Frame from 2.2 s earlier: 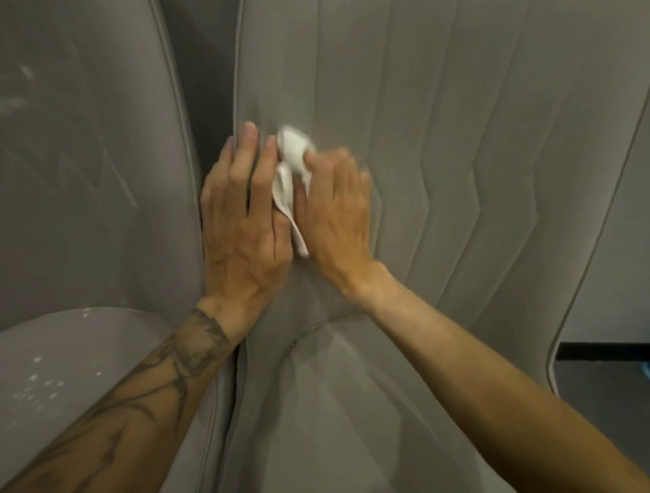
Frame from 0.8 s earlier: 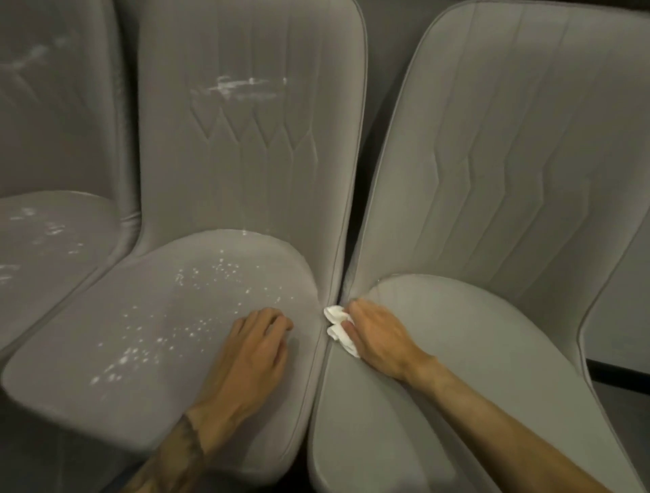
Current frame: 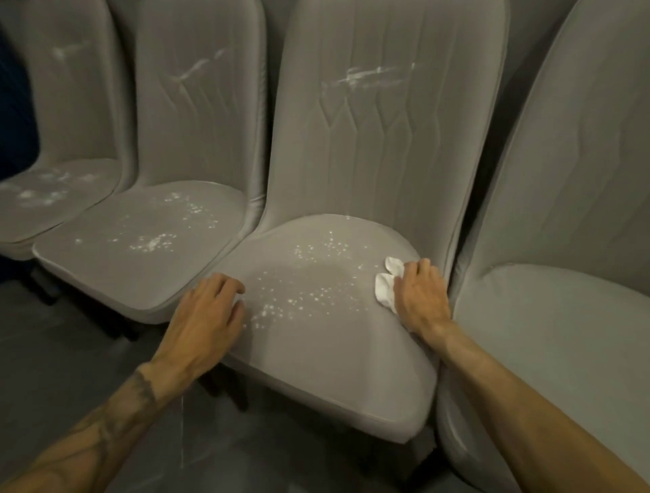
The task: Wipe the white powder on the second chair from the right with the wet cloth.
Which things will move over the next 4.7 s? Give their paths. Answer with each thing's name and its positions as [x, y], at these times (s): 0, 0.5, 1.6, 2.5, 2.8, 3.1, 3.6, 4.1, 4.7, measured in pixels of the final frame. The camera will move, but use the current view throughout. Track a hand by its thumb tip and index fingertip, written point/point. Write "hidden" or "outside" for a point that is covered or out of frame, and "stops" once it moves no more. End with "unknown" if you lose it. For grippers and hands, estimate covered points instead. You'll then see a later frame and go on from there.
white wet cloth: [388, 284] [388, 280] [345, 252] [382, 268] [336, 276] [344, 280] [313, 299] [344, 320] [287, 301]
left hand: [238, 307]/[241, 295] [247, 256]/[243, 261] [271, 238]/[258, 250] [270, 237]/[260, 250] [269, 238]/[258, 249] [267, 236]/[256, 249] [266, 237]/[251, 249] [264, 238]/[251, 245] [240, 253]/[255, 245]
right hand: [403, 277]/[410, 277] [402, 276]/[413, 279] [358, 243]/[364, 244] [391, 262]/[402, 264] [342, 270]/[352, 273] [351, 275]/[362, 281] [321, 294]/[332, 299] [352, 317]/[368, 322] [294, 302]/[298, 308]

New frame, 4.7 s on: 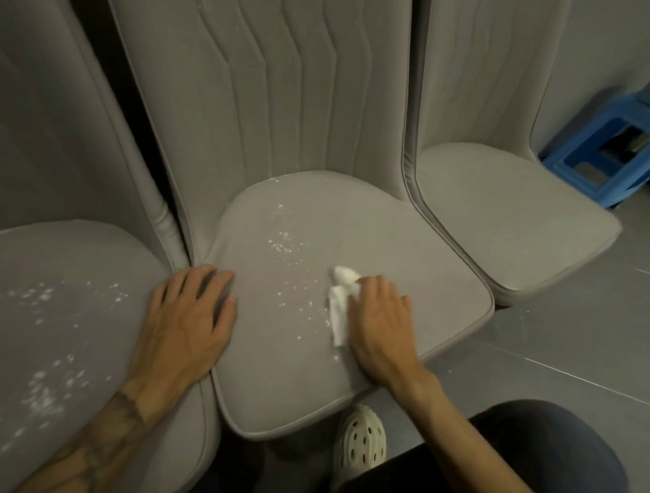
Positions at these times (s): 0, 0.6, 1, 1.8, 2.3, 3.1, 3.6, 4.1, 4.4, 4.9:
white wet cloth: [342, 301] [362, 306] [358, 313] [349, 284] [305, 273] [289, 243] [276, 232] [317, 195] [288, 208] [293, 183]
left hand: [228, 298]/[225, 276] [211, 309]/[196, 281] stops
right hand: [356, 295]/[360, 298] [379, 294]/[382, 296] [374, 305]/[379, 304] [369, 272]/[375, 270] [315, 266]/[320, 265] [298, 234]/[306, 235] [286, 223]/[290, 216] [326, 186]/[335, 184] [295, 199]/[301, 196] [296, 173]/[305, 171]

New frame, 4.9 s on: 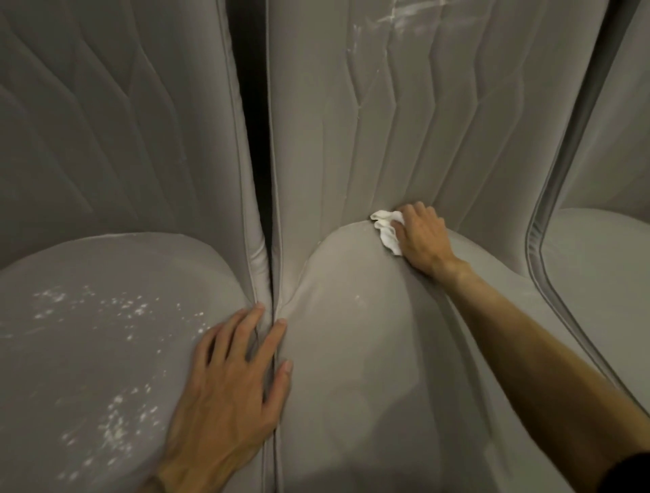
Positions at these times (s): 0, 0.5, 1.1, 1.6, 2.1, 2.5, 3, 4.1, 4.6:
white wet cloth: [388, 230] [344, 257] [388, 252] [303, 316] [317, 450] outside outside [451, 260] [362, 236]
left hand: [282, 362]/[275, 323] [281, 362]/[274, 323] [280, 361]/[271, 323] [267, 364]/[271, 324] [264, 369]/[269, 330] [266, 369]/[271, 331] [266, 368]/[271, 331] [271, 362]/[271, 326] [274, 364]/[274, 328]
right hand: [396, 220]/[404, 219] [349, 251]/[348, 246] [396, 240]/[400, 235] [305, 307]/[312, 304] [320, 435]/[321, 420] [303, 474]/[310, 456] [324, 490]/[330, 469] [461, 249]/[471, 251] [374, 222]/[376, 224]

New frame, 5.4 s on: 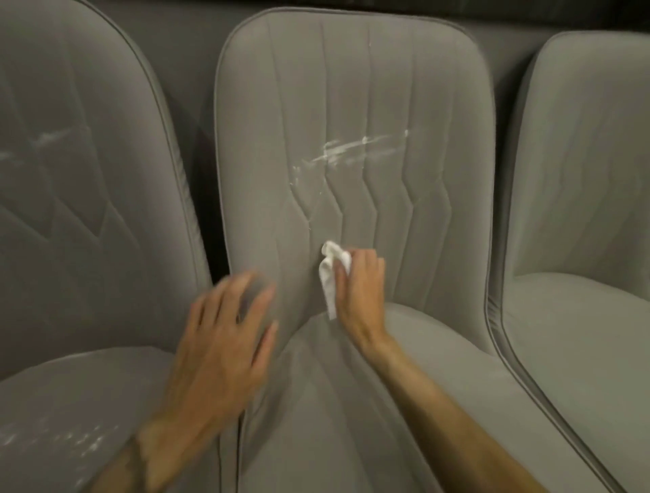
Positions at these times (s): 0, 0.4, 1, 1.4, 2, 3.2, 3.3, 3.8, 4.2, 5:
white wet cloth: [332, 273] [419, 101] [369, 151] [388, 146] [422, 64] [406, 107] [409, 74] [347, 121] [344, 166] [368, 176]
left hand: [270, 319]/[263, 286] [263, 140]/[252, 91] [260, 143]/[250, 95] stops
right hand: [341, 263]/[344, 264] [432, 88]/[443, 90] [369, 148]/[382, 139] [390, 145]/[403, 136] [428, 61]/[439, 63] [412, 103]/[424, 101] [415, 72]/[427, 77] [350, 124]/[362, 121] [350, 165]/[357, 154] [374, 173]/[384, 169]

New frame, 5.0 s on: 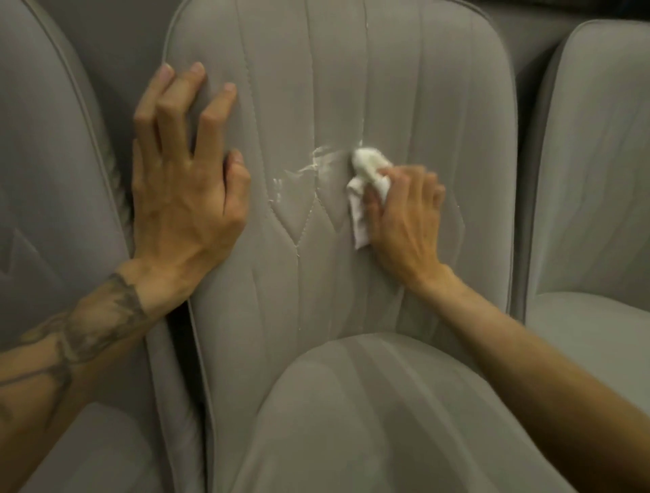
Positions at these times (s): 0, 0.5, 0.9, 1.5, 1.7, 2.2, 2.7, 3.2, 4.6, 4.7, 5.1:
white wet cloth: [367, 188] [417, 127] [377, 196] [411, 140] [342, 201] [318, 155] [341, 76] [325, 92] [268, 143] [298, 66] [288, 50]
left hand: [227, 149]/[213, 81] [223, 146]/[211, 81] [226, 147]/[214, 82] [224, 148]/[211, 82] [222, 146]/[211, 82] [220, 148]/[212, 82] [217, 146]/[211, 82] [217, 146]/[210, 79] [219, 146]/[214, 82] [218, 144]/[215, 84] [219, 134]/[205, 76]
right hand: [375, 184]/[386, 179] [424, 124]/[441, 122] [383, 200]/[393, 181] [414, 150]/[429, 139] [347, 204]/[360, 194] [330, 152]/[343, 133] [349, 84]/[363, 76] [332, 107]/[344, 99] [275, 141]/[290, 126] [299, 68]/[318, 65] [293, 43]/[313, 39]

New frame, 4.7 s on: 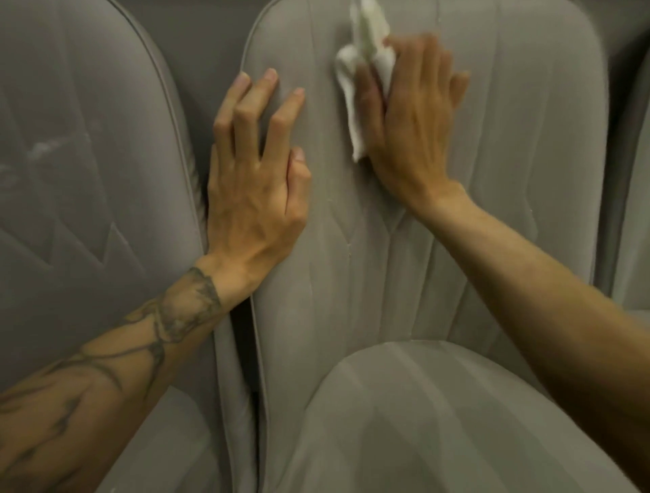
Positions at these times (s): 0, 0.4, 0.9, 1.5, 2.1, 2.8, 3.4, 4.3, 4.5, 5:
white wet cloth: [364, 67] [354, 52] [343, 98] [345, 192] [331, 295] [421, 343] [350, 355] [319, 427] [363, 391] [309, 483]
left hand: [285, 146]/[285, 89] [288, 137]/[276, 81] [285, 147]/[267, 82] [278, 222]/[259, 157] [277, 223]/[260, 157] [275, 221]/[255, 154] [274, 219]/[255, 151] [302, 487]/[311, 445] outside outside
right hand: [365, 69]/[383, 64] [361, 44]/[379, 38] [353, 95]/[365, 88] [350, 200]/[366, 191] [330, 297]/[338, 284] [431, 336]/[436, 334] [354, 349]/[358, 350] [316, 421]/[327, 417] [367, 382]/[378, 378] [314, 487]/[331, 478]

